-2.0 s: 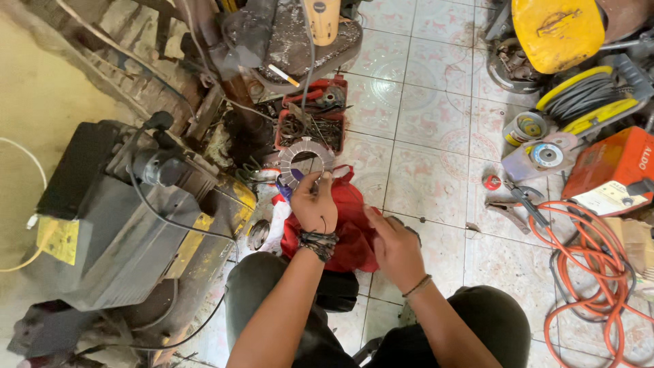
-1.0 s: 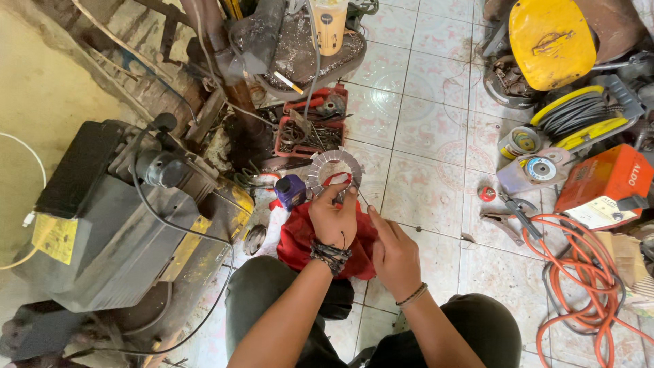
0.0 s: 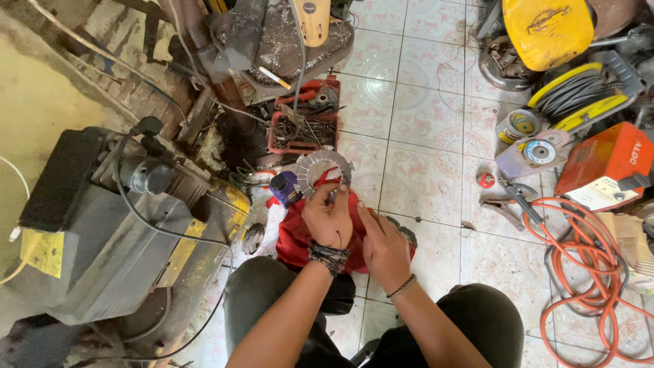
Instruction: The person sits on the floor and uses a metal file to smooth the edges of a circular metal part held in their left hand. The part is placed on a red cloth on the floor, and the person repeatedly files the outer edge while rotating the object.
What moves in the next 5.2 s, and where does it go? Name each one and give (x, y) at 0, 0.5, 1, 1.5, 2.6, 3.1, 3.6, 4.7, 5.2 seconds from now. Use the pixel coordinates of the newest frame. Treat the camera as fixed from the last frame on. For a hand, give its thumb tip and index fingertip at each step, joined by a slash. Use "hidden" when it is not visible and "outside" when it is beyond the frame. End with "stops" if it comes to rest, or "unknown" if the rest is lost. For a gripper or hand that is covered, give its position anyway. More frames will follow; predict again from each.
left hand: (344, 189)/(344, 189) (343, 185)/(342, 184) (328, 181)/(333, 183) (342, 185)/(344, 187) (343, 186)/(343, 186) (350, 187)/(348, 188) (351, 190)/(351, 190) (334, 183)/(340, 185) (335, 183)/(340, 182)
right hand: (371, 228)/(358, 206) (372, 226)/(359, 203) (382, 231)/(368, 205) (378, 229)/(363, 204) (369, 225)/(356, 200) (371, 221)/(360, 198) (369, 218)/(357, 195) (384, 230)/(371, 203) (378, 230)/(364, 205)

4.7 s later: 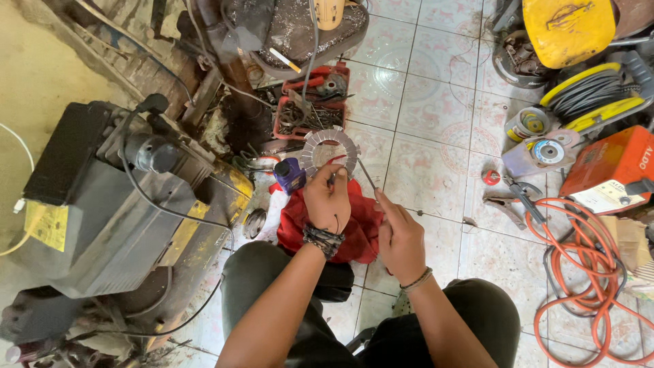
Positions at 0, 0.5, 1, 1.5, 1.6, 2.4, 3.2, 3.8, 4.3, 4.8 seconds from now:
slotted metal ring (clutch plate): (329, 154) (331, 155) (327, 157) (340, 163) (336, 162) (320, 153) (334, 153) (331, 154) (333, 155) (337, 157)
thin metal file: (367, 174) (360, 178) (356, 178) (361, 175) (359, 176) (354, 178) (367, 175) stops
right hand: (389, 221)/(378, 193) (383, 221)/(370, 194) (378, 219)/(364, 194) (379, 213)/(367, 188) (378, 214)/(366, 188) (376, 216)/(362, 191) (388, 219)/(378, 194) (386, 219)/(374, 194) stops

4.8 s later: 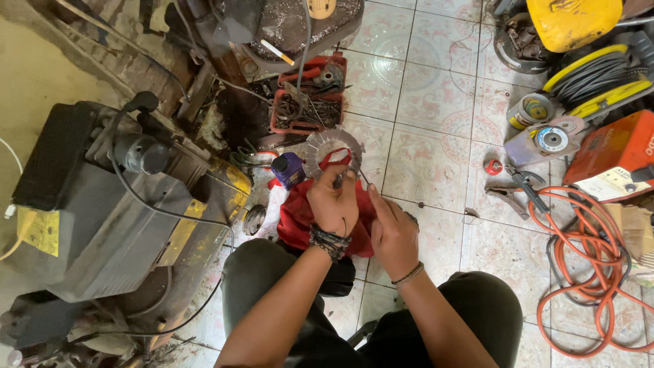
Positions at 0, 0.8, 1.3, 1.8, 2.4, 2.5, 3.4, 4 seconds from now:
slotted metal ring (clutch plate): (334, 155) (337, 156) (338, 161) (335, 161) (320, 148) (324, 150) (335, 159) (340, 159)
left hand: (348, 174)/(352, 172) (351, 175)/(355, 171) (354, 179)/(356, 177) (350, 178)/(352, 174) (336, 166)/(340, 164) (337, 166)/(340, 163) (349, 176)/(352, 174) (354, 177)/(356, 175)

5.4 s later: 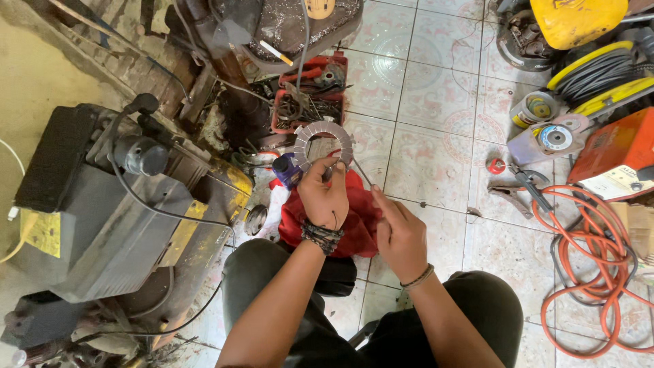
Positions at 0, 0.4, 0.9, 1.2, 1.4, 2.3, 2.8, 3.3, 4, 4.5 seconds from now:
slotted metal ring (clutch plate): (323, 147) (328, 148) (327, 149) (330, 150) (339, 158) (335, 154) (346, 161) (318, 147) (341, 159) (329, 153)
left hand: (337, 164)/(340, 161) (342, 165)/(343, 161) (340, 165)/(342, 162) (347, 169)/(349, 167) (354, 175)/(357, 175) (349, 172)/(352, 171) (361, 178)/(363, 177) (335, 163)/(337, 161) (357, 176)/(359, 176) (342, 169)/(346, 168)

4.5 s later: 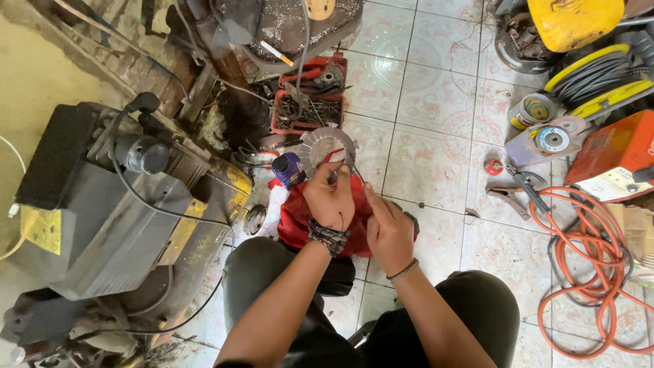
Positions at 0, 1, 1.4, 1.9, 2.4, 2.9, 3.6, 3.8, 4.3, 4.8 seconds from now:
slotted metal ring (clutch plate): (328, 153) (327, 146) (343, 149) (337, 153) (339, 152) (340, 154) (354, 163) (353, 164) (336, 152) (332, 150)
thin metal file: (357, 172) (368, 169) (378, 169) (380, 165) (367, 165) (365, 166) (370, 155) (369, 156) (363, 166) (360, 168)
left hand: (341, 169)/(345, 168) (344, 171)/(341, 158) (355, 177)/(353, 164) (353, 178)/(353, 168) (356, 177)/(354, 167) (356, 174)/(356, 168) (368, 185)/(373, 181) (368, 186)/(372, 183) (351, 170)/(353, 166) (348, 170)/(349, 166)
right hand: (378, 212)/(364, 188) (385, 214)/(377, 184) (394, 209)/(389, 185) (394, 204)/(389, 177) (389, 211)/(378, 182) (387, 208)/(372, 180) (385, 199)/(375, 173) (378, 199)/(372, 174) (384, 205)/(371, 179) (382, 208)/(368, 182)

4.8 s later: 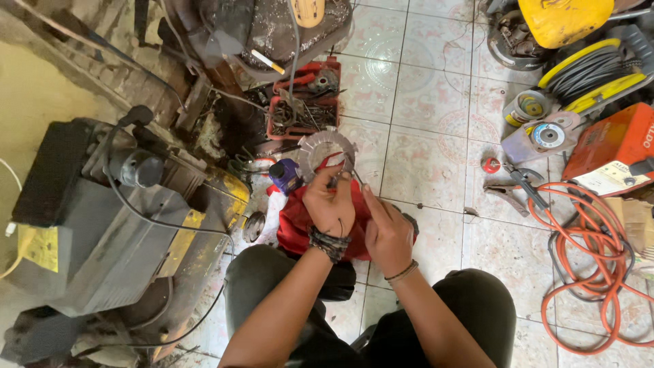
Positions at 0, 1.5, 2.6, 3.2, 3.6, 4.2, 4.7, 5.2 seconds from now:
slotted metal ring (clutch plate): (326, 156) (329, 159) (342, 167) (344, 167) (312, 148) (322, 151) (324, 151) (336, 164)
left hand: (343, 175)/(344, 171) (349, 177)/(349, 174) (358, 182)/(360, 180) (359, 185)/(362, 181) (330, 163)/(329, 159) (341, 172)/(340, 166) (343, 172)/(342, 166) (352, 179)/(353, 176)

